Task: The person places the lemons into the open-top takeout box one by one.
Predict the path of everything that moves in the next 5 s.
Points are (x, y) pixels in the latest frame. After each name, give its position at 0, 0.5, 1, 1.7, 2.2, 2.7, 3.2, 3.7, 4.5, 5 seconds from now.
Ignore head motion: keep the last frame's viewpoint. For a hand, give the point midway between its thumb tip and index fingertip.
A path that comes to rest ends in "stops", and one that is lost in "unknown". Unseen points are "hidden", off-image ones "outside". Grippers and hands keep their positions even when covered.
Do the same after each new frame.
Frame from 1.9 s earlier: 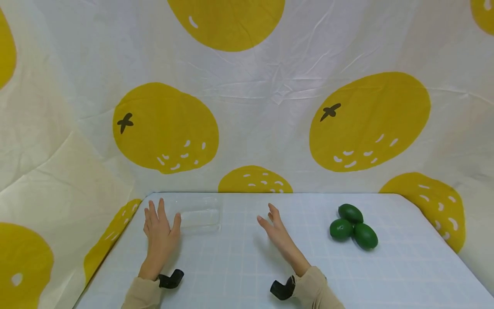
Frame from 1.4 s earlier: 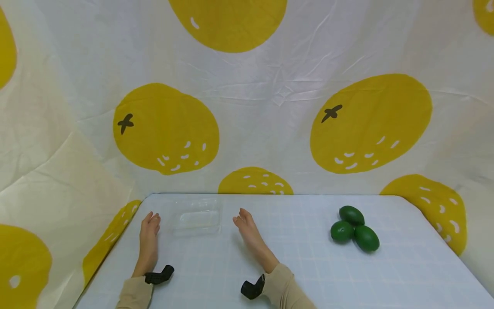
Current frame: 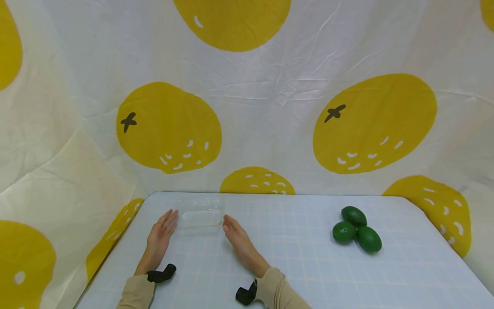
clear plastic takeout box: (200, 215) (201, 218) (208, 226) (230, 237) (251, 242) (270, 245) (275, 246) stops
left hand: (164, 215) (166, 215) (176, 216) (203, 212) (235, 213) (259, 214) (262, 218) (260, 217) (255, 213) (263, 225)
right hand: (223, 223) (223, 228) (229, 242) (246, 266) (258, 280) unknown

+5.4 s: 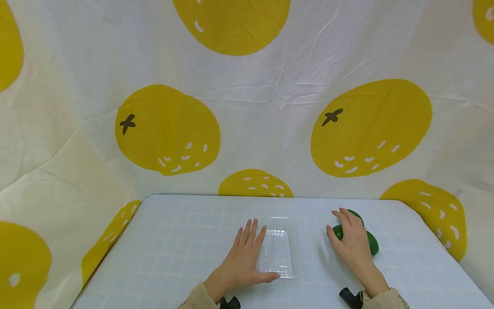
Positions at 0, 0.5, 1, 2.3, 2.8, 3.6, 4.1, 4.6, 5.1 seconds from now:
green lemon: (339, 233) (336, 236) (331, 239) (315, 223) (284, 222) (267, 236) stops
right hand: (331, 223) (329, 234) (323, 239) (306, 223) (275, 223) (260, 239) (263, 235) stops

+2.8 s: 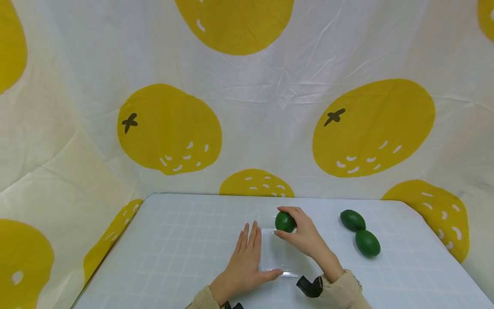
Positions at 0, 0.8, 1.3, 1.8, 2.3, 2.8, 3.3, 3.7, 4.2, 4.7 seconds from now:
green lemon: (286, 222) (268, 236) stops
green lemon: (367, 243) (367, 243) (367, 243) (367, 243) (367, 243) (367, 243) (367, 243) (367, 243) (367, 243) (360, 249)
right hand: (277, 223) (262, 239) (264, 235) (265, 237) (267, 237) (303, 222) (351, 215) (373, 223) (370, 241) (360, 248)

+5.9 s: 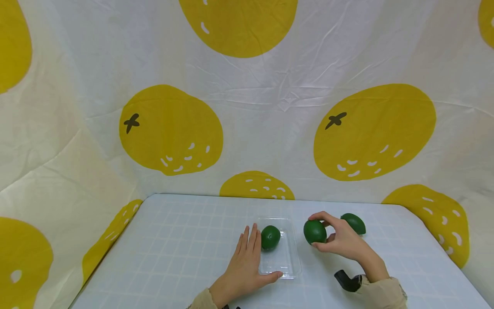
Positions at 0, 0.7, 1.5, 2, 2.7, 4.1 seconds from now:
green lemon: (315, 233) (287, 239) (283, 247) stops
right hand: (311, 236) (282, 242) (279, 252) (282, 239) (335, 211) (353, 225)

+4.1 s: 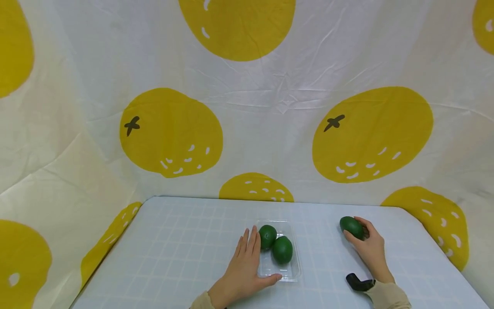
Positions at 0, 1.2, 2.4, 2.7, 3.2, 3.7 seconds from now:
green lemon: (352, 227) (340, 213) (289, 242) (279, 251) (273, 257) (271, 260)
right hand: (352, 226) (340, 213) (285, 243) (276, 253) (270, 261) (267, 261)

